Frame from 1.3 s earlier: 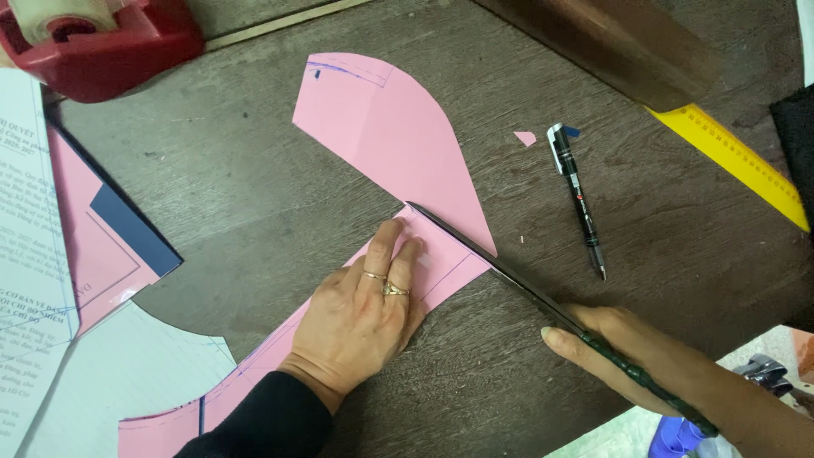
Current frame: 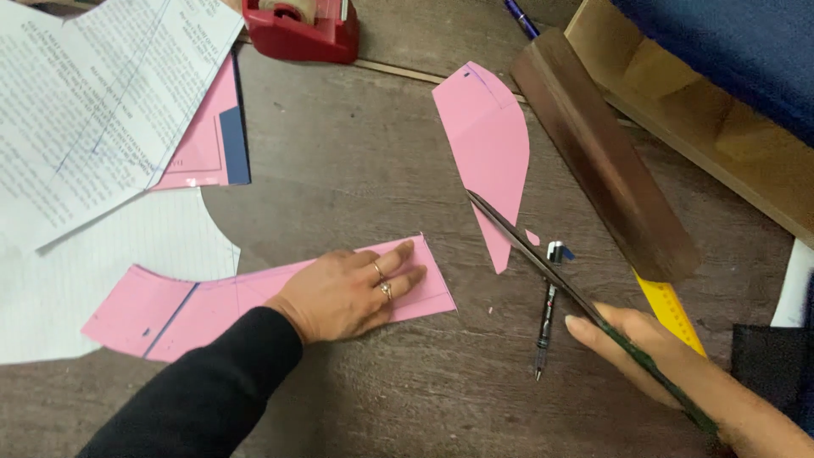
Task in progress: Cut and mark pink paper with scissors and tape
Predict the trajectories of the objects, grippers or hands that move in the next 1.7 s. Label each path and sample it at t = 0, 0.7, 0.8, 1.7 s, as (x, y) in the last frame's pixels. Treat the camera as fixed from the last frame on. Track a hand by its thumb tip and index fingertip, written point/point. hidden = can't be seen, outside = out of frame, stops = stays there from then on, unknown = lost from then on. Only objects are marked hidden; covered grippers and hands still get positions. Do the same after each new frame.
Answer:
large scissors with green-wrapped handles: (582, 305) (599, 254) (599, 244) (600, 222)
right hand: (571, 324)/(598, 347) (602, 273)/(639, 304) (603, 261)/(644, 286) (610, 241)/(640, 244)

